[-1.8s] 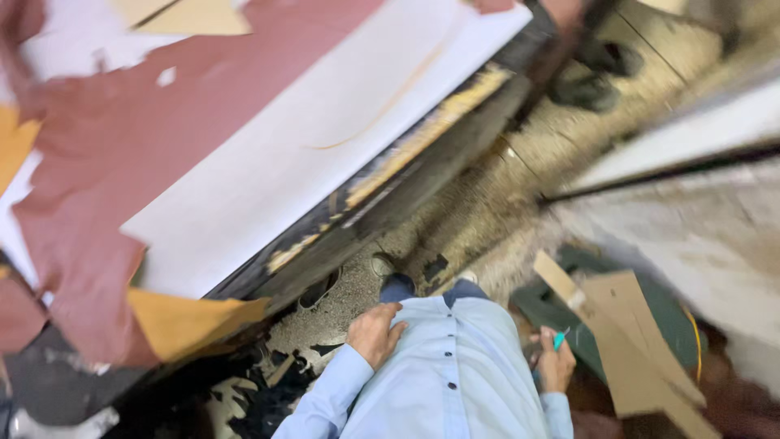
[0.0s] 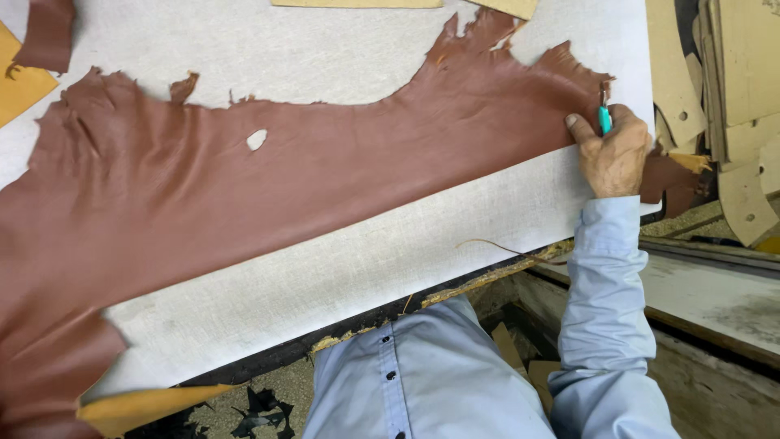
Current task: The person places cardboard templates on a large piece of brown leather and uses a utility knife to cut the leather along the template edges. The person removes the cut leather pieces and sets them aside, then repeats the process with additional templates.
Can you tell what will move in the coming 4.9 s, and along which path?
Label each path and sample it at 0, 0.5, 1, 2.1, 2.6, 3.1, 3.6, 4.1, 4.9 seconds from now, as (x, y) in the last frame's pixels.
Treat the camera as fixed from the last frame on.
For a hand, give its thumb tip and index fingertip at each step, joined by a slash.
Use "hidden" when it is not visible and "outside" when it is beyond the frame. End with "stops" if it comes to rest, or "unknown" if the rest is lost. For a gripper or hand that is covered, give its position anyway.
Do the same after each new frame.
teal utility knife: (604, 117) (609, 133) (606, 158) (550, 163) (548, 163) (548, 167) (571, 164) (547, 138) (504, 91)
large brown leather hide: (292, 177) (302, 183) (316, 187) (284, 189) (152, 281) (152, 281) (217, 245) (268, 234) (268, 237)
right hand: (573, 120)/(596, 125) (579, 126)/(586, 134) (588, 142)/(592, 130) (555, 155)/(560, 135) (555, 156)/(557, 139) (554, 161)/(556, 144) (569, 156)/(582, 139) (571, 133)/(593, 127) (503, 99)/(531, 72)

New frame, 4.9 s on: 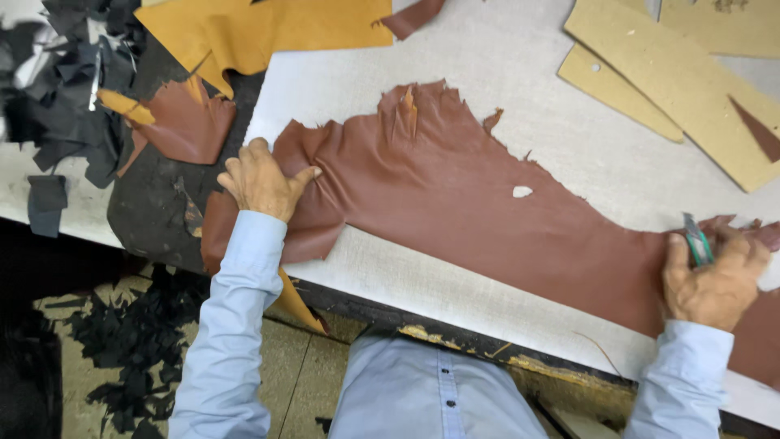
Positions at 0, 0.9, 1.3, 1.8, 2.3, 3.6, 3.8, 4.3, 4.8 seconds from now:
long curved cardboard template: (689, 85) (689, 85) (689, 85) (689, 85) (689, 85) (732, 116) (656, 190) (550, 305) (471, 259)
thin triangular leather scrap: (760, 133) (760, 133) (760, 133) (760, 133) (760, 133) (678, 190) (514, 301) (429, 272) (391, 211)
left hand: (314, 174)/(267, 152) (270, 132)/(235, 104) (269, 44)/outside (273, 50)/(240, 14) unknown
right hand: (677, 251)/(722, 245) (331, 268)/(321, 229) (367, 70)/(369, 46) outside (677, 180)/(721, 159) (743, 190)/(766, 165) (610, 280)/(619, 256) (659, 349)/(683, 331) (580, 317)/(605, 306)

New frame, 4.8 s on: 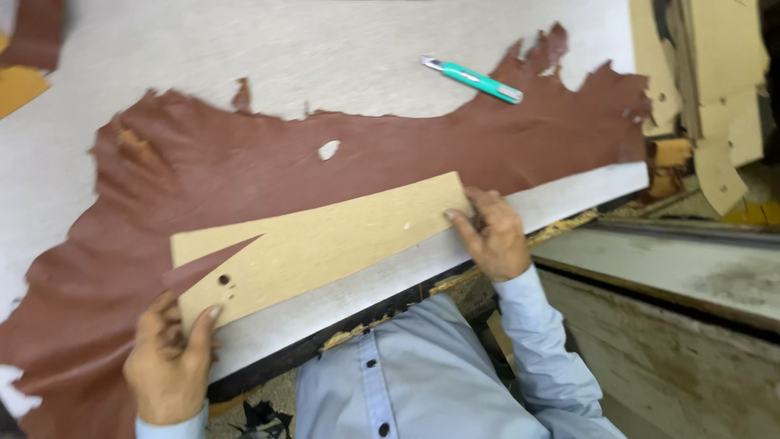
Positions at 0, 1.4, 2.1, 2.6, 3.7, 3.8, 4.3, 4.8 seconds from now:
long curved cardboard template: (323, 244) (247, 255) (383, 196) (385, 195) (410, 188) (420, 182) (381, 194) (381, 195)
thin triangular leather scrap: (205, 263) (113, 278) (253, 216) (260, 214) (433, 226) (447, 227) (412, 230) (393, 232)
left hand: (212, 318)/(179, 297) (125, 314)/(91, 315) (267, 269)/(225, 241) (265, 278)/(245, 258) (412, 304)/(404, 296) (425, 299)/(422, 295) (286, 281)/(261, 262) (288, 275)/(264, 258)
right hand: (453, 215)/(466, 190) (448, 222)/(451, 191) (484, 202)/(492, 175) (491, 197)/(495, 174) (494, 185)/(509, 170) (495, 184)/(510, 170) (488, 186)/(508, 171) (394, 253)/(411, 236)

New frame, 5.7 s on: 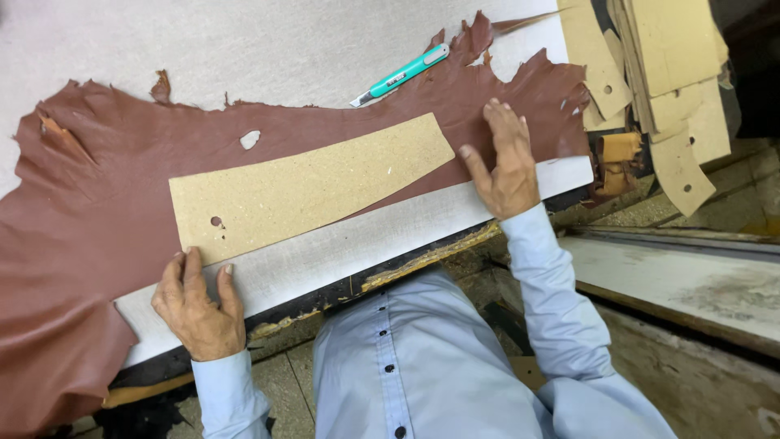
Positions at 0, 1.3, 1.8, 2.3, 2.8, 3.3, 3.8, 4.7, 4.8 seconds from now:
long curved cardboard template: (311, 189) (311, 189) (311, 189) (311, 189) (298, 187) (145, 61) (144, 20) outside outside
rectangular cardboard template with handwriting: (673, 37) (673, 37) (673, 37) (663, 4) (709, 48) (674, 134) (636, 163) (419, 240) (414, 237)
right hand: (472, 144)/(497, 105) (451, 172)/(468, 143) (603, 147)/(636, 132) (639, 78)/(701, 54) (722, 115)/(720, 112) (622, 230)/(628, 212) (564, 257)/(577, 230) (497, 267)/(502, 238) (497, 266)/(500, 234)

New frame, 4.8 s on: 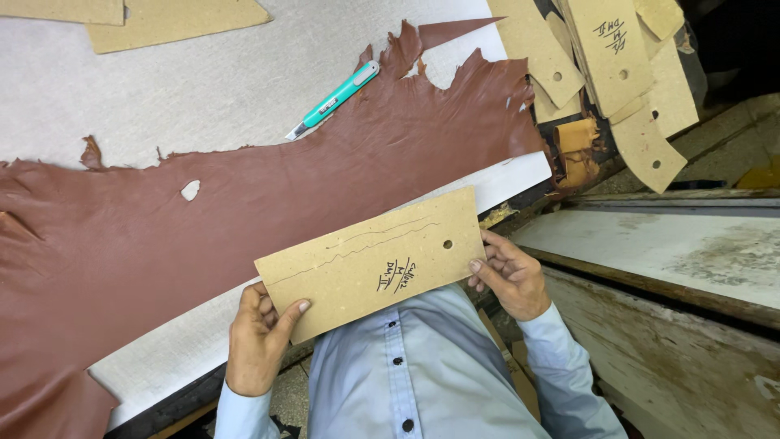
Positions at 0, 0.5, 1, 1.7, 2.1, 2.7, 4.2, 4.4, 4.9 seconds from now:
teal utility knife: (334, 100) (334, 100) (334, 100) (334, 100) (334, 100) (334, 100) (367, 44) (536, 127) (505, 166)
rectangular cardboard template with handwriting: (372, 262) (391, 246) (397, 159) (391, 155) (393, 155) (396, 151) (345, 173) (345, 173) (389, 147)
left hand: (300, 303)/(285, 286) (307, 314)/(278, 286) (313, 239)/(283, 207) (319, 245)/(301, 225) (319, 246)/(302, 226) (445, 175)/(431, 134) (443, 165)/(448, 135) (375, 196)/(374, 165) (359, 217)/(339, 183)
right hand: (476, 265)/(476, 232) (481, 254)/(484, 217) (477, 177)/(491, 144) (480, 173)/(481, 156) (479, 173)/(481, 158) (474, 72)/(475, 51) (395, 48)/(388, 38) (548, 117)/(543, 108) (495, 161)/(499, 143)

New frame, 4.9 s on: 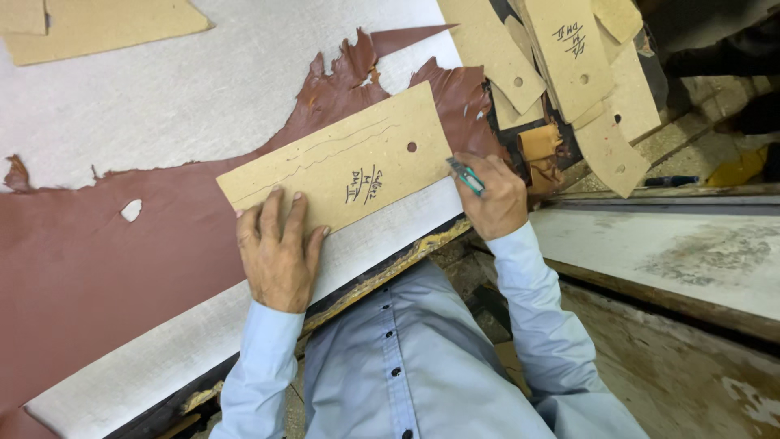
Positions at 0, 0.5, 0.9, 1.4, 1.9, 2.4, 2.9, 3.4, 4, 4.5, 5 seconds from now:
teal utility knife: (468, 177) (459, 182) (482, 161) (433, 105) (469, 204) (495, 177) (474, 172) (478, 174) (297, 139) (318, 161) (546, 74)
left hand: (324, 231)/(301, 197) (317, 237)/(289, 210) (377, 201)/(358, 166) (417, 179)/(417, 107) (417, 184)/(415, 112) (364, 206)/(342, 162) (294, 265)/(260, 193) (291, 267)/(257, 196) (403, 221)/(362, 180) (375, 227)/(351, 194) (363, 229)/(333, 194)
right hand: (461, 170)/(464, 153) (451, 177)/(451, 161) (471, 165)/(483, 138) (436, 117)/(438, 91) (471, 220)/(470, 195) (481, 176)/(492, 155) (456, 173)/(461, 149) (465, 174)/(472, 144) (264, 166)/(245, 162) (271, 198)/(257, 182) (494, 86)/(489, 79)

